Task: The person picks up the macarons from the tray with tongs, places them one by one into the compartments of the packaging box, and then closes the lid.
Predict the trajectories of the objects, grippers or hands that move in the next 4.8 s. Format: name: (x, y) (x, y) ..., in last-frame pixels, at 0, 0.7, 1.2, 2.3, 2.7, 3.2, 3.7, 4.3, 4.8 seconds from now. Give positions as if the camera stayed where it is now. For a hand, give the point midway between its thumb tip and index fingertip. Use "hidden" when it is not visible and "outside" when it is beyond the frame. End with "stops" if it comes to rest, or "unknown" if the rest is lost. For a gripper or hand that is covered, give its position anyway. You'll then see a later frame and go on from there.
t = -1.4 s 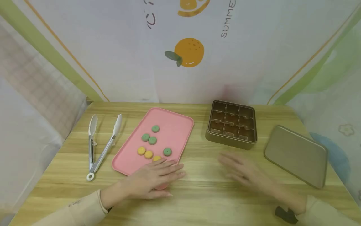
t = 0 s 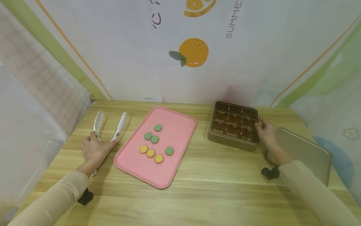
metal tongs with white tips: (106, 141) (102, 139) (106, 149) (110, 151) stops
yellow macaron: (143, 149) (143, 149) (143, 149) (143, 149) (143, 149) (141, 150) (140, 149) (136, 150) (135, 149)
left hand: (103, 137) (101, 136) (107, 149) (111, 153) stops

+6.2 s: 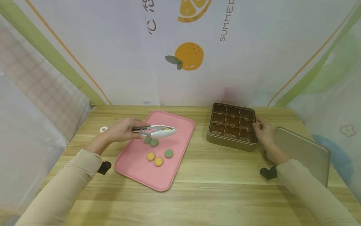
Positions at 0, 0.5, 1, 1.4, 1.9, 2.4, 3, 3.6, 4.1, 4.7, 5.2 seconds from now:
metal tongs with white tips: (144, 131) (176, 123) (194, 123) (199, 125) (200, 125) (200, 126) (188, 128) (128, 153) (114, 164) stops
yellow macaron: (166, 129) (196, 122) (214, 121) (218, 123) (218, 123) (218, 128) (217, 133) stops
left hand: (145, 133) (176, 125) (195, 124) (200, 126) (201, 128) (200, 128) (189, 129) (130, 152) (118, 164) stops

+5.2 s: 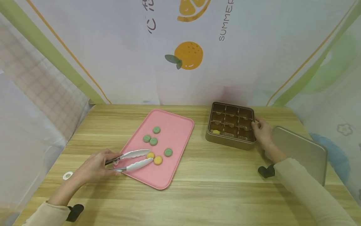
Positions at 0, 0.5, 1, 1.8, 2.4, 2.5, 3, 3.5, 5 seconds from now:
metal tongs with white tips: (115, 164) (114, 163) (116, 158) (149, 135) (182, 128) (186, 128) (195, 127) (202, 128) (211, 127)
yellow macaron: (150, 156) (149, 154) (151, 147) (181, 130) (213, 125) (216, 124) (225, 125) (230, 127) hidden
left hand: (118, 164) (117, 164) (120, 157) (151, 137) (184, 129) (187, 128) (197, 128) (202, 129) (209, 130)

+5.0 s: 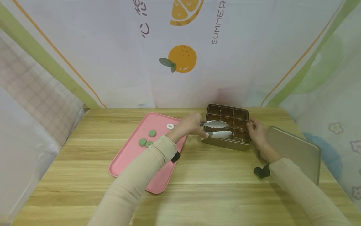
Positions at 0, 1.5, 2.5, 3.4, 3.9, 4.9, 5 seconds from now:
metal tongs with white tips: (206, 129) (122, 167) (121, 174) (120, 173) (126, 163) (174, 135) (179, 134)
yellow macaron: (154, 164) (154, 164) (154, 164) (154, 161) (161, 151) (205, 129) (209, 128)
left hand: (205, 132) (125, 167) (123, 174) (123, 173) (130, 162) (175, 136) (180, 135)

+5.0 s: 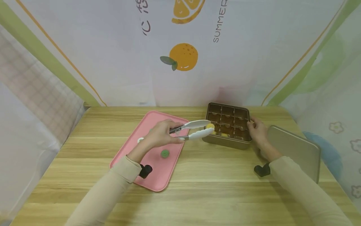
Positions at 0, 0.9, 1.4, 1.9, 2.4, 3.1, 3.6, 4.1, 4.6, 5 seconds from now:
metal tongs with white tips: (180, 133) (210, 132) (215, 132) (219, 132) (219, 132) (179, 138) (134, 143) (112, 148) stops
yellow macaron: (210, 127) (238, 129) (242, 131) (243, 132) (241, 134) (239, 138) stops
left hand: (181, 133) (211, 132) (216, 133) (219, 135) (218, 133) (180, 137) (136, 144) (114, 148) stops

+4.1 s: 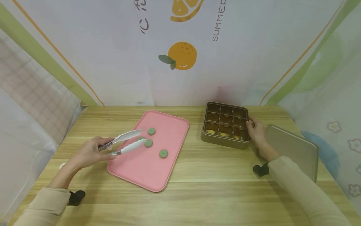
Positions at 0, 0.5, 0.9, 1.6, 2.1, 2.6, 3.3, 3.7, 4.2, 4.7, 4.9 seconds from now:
metal tongs with white tips: (109, 149) (108, 149) (110, 147) (110, 147) (108, 148) (110, 144) (123, 136) (135, 130) (155, 124) (173, 121) (179, 120)
green macaron: (142, 139) (142, 139) (142, 139) (142, 139) (140, 139) (143, 134) (155, 128) (167, 122) (185, 118) (201, 116) (206, 115)
left hand: (112, 148) (110, 149) (111, 148) (111, 149) (110, 149) (112, 144) (125, 136) (137, 130) (157, 124) (174, 121) (180, 120)

